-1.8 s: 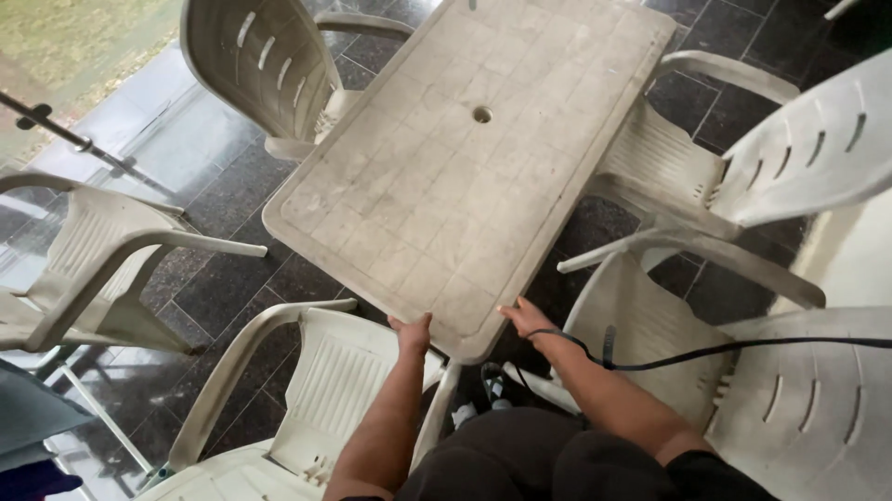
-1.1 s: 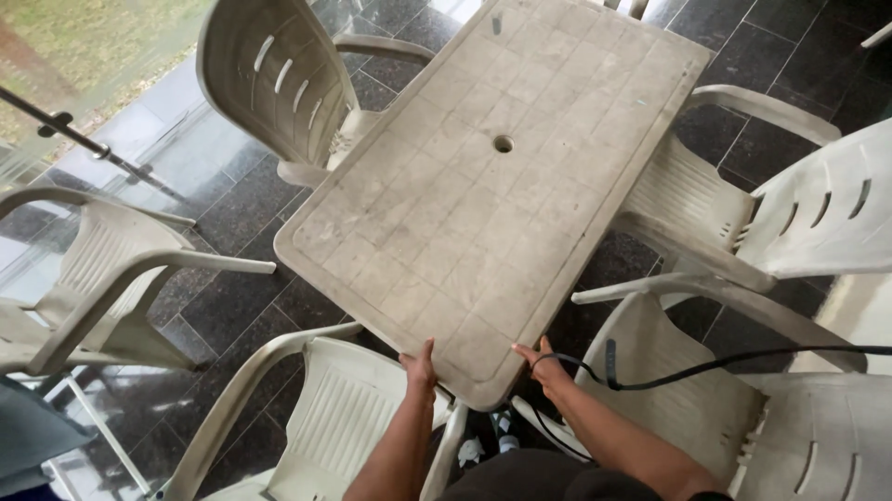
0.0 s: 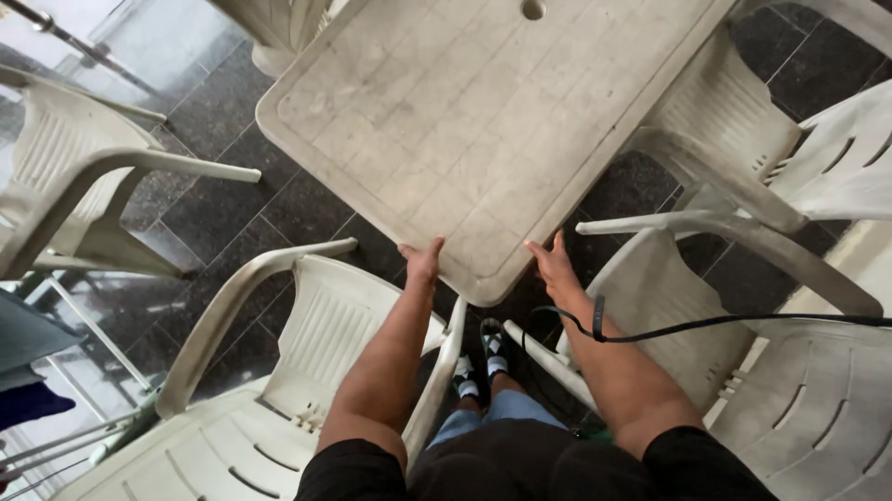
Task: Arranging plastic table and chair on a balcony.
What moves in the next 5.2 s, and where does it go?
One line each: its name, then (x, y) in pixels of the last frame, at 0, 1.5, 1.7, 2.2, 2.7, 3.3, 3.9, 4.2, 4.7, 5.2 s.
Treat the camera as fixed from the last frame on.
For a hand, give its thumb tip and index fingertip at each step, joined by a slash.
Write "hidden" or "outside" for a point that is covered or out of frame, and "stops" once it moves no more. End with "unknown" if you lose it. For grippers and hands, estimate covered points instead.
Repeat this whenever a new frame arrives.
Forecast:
rectangular beige plastic table: (523, 28) outside outside outside outside outside outside stops
left hand: (442, 235)/(398, 246) (511, 181)/(449, 199) (514, 171)/(452, 191) (507, 134)/(445, 156) (499, 96)/(441, 117) (503, 88)/(445, 105) (481, 81)/(427, 91) (479, 75)/(420, 84) (445, 75)/(417, 23) (413, 89)/(408, 41)
right hand: (527, 240)/(558, 228) (586, 167)/(604, 171) (591, 150)/(608, 159) (585, 109)/(603, 115) (577, 69)/(593, 78) (577, 59)/(592, 67) (575, 62)/(590, 72) (573, 68)/(588, 78) (530, 88)/(559, 59) (442, 66)/(460, 34)

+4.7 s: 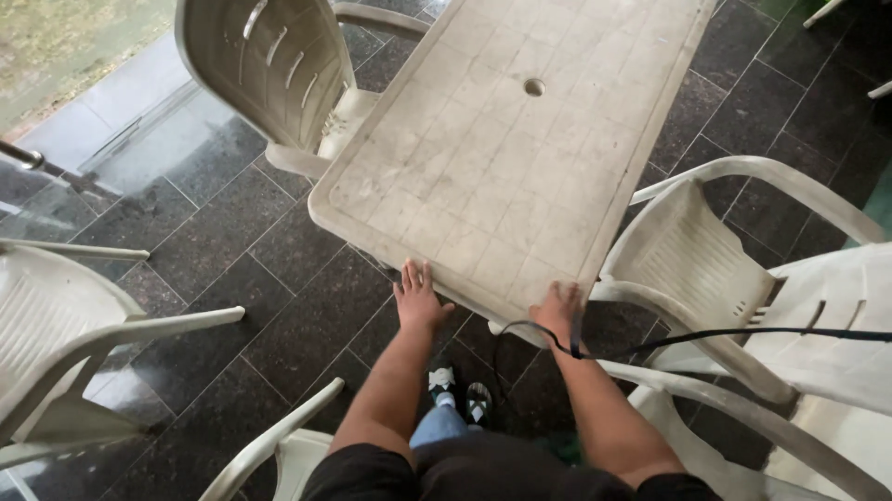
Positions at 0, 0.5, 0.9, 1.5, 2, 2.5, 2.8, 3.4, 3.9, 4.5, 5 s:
dirty white plastic armchair: (309, 95) (309, 95) (309, 95) (309, 95) (303, 80) (289, 71) (293, 73) (287, 60) (258, 42) (260, 38) (268, 33)
left hand: (452, 307)/(424, 259) (420, 319)/(414, 270) (349, 290)/(346, 253) (303, 188)/(289, 163) (242, 99)/(238, 80) (190, 53)/(142, 14) (188, 58)/(159, 28) (175, 23)/(174, 26) outside outside outside
right hand: (533, 308)/(559, 280) (448, 293)/(464, 261) (386, 274)/(400, 250) (355, 208)/(367, 186) (294, 154)/(318, 142) (246, 133)/(274, 131) (259, 129)/(285, 128) (194, 93)/(224, 71) (146, 42)/(173, 10) (174, 55)/(206, 42) (217, 116)/(241, 110)

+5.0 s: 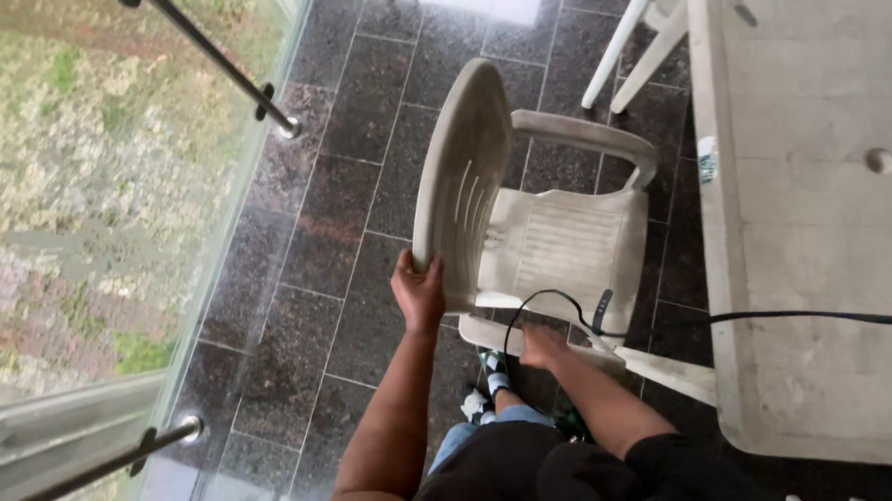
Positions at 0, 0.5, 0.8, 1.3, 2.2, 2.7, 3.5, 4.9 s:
dirty white plastic armchair: (509, 230) (452, 212) (369, 181) (233, 146) (206, 127) (200, 138) (167, 135) (280, 159)
left hand: (439, 253)/(431, 252) (384, 230)/(377, 236) (300, 192)/(296, 198) (152, 143)/(147, 147) (131, 150)/(126, 162) (132, 153)/(126, 161) (82, 162)/(20, 153) (507, 298)/(508, 263)
right hand: (523, 359)/(527, 332) (492, 334)/(497, 306) (437, 307)/(444, 276) (327, 274)/(338, 247) (289, 262)/(302, 236) (345, 270)/(348, 245) (273, 264)/(287, 242) (607, 282)/(612, 281)

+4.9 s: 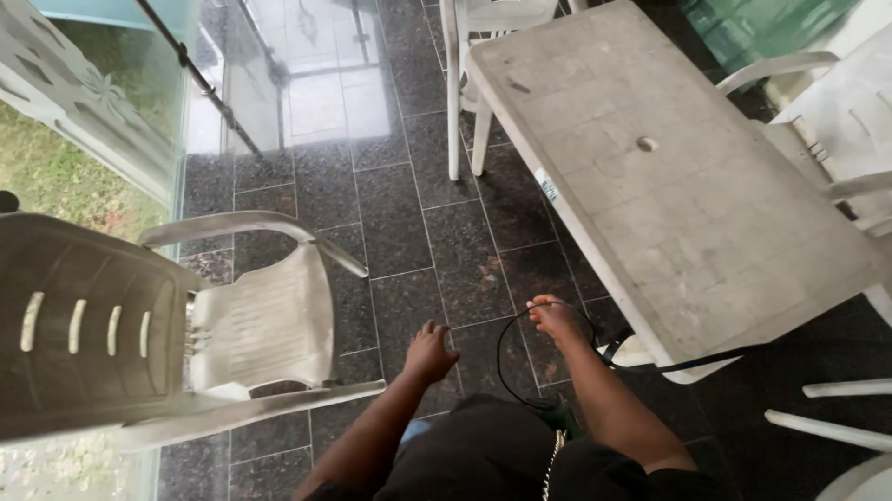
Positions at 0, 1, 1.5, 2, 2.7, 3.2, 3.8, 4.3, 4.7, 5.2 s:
left hand: (457, 353)/(444, 324) (374, 216)/(363, 203) (394, 146)/(383, 139) (396, 95)/(386, 90) (385, 21)/(380, 19) outside outside outside outside outside
right hand: (528, 303)/(532, 300) (440, 184)/(443, 187) (451, 120)/(453, 126) (440, 71)/(440, 78) (436, 30)/(438, 38) outside/(455, 4) (454, 8)/(458, 16) (452, 15)/(464, 30) (442, 41)/(462, 48) (436, 35)/(459, 38)

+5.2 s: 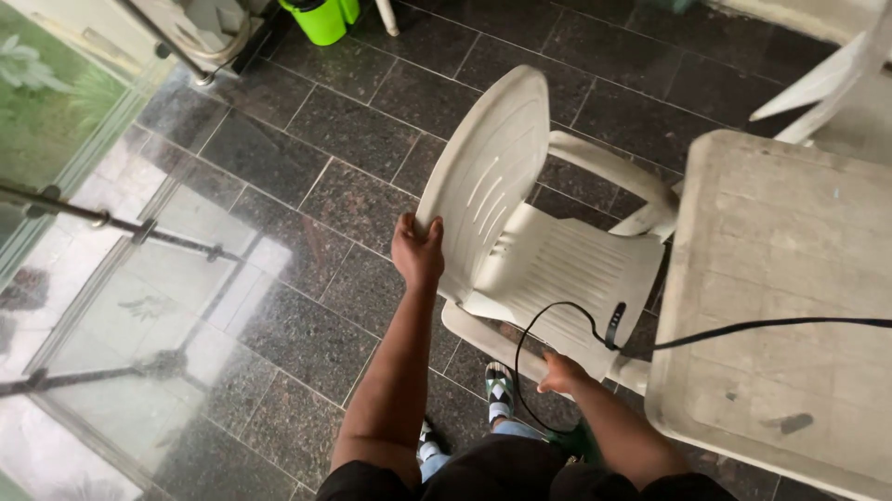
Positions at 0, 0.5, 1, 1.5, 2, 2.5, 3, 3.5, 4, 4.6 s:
white plastic armchair: (519, 244) (414, 274) (314, 351) (262, 394) (266, 390) (265, 389) (218, 467) outside outside outside
left hand: (440, 220)/(423, 219) (283, 316)/(272, 329) (133, 495)/outside outside outside outside outside outside outside outside
right hand: (539, 389)/(545, 346) (493, 397)/(483, 364) (429, 411)/(412, 387) (375, 420)/(362, 407) (374, 417)/(362, 404) (373, 407)/(364, 401) (331, 472)/(323, 468) outside outside outside/(338, 496)

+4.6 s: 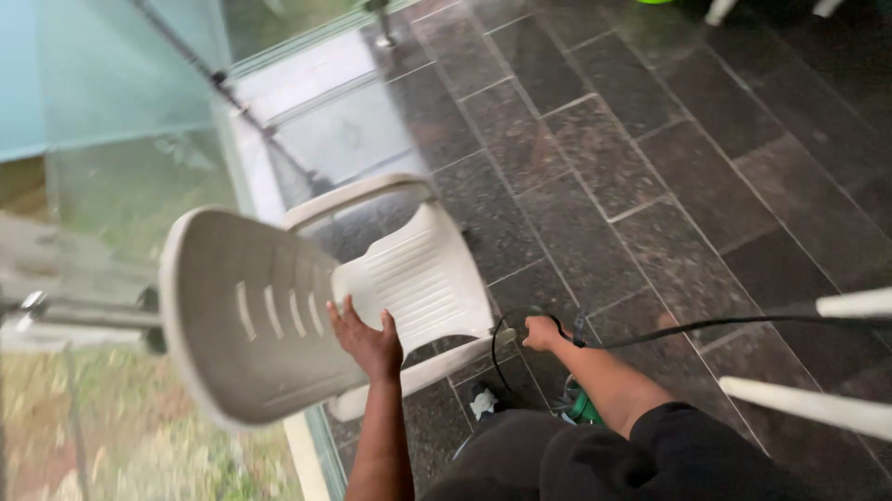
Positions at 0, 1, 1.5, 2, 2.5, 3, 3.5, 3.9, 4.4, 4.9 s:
rectangular beige plastic table: (850, 362) (850, 362) (850, 362) (850, 362) outside outside outside outside outside outside
left hand: (385, 313)/(344, 296) (809, 322)/(812, 291) (872, 321)/(878, 300) outside outside outside outside outside outside outside
right hand: (524, 341)/(526, 323) (871, 375)/(872, 373) outside outside outside outside outside outside outside outside

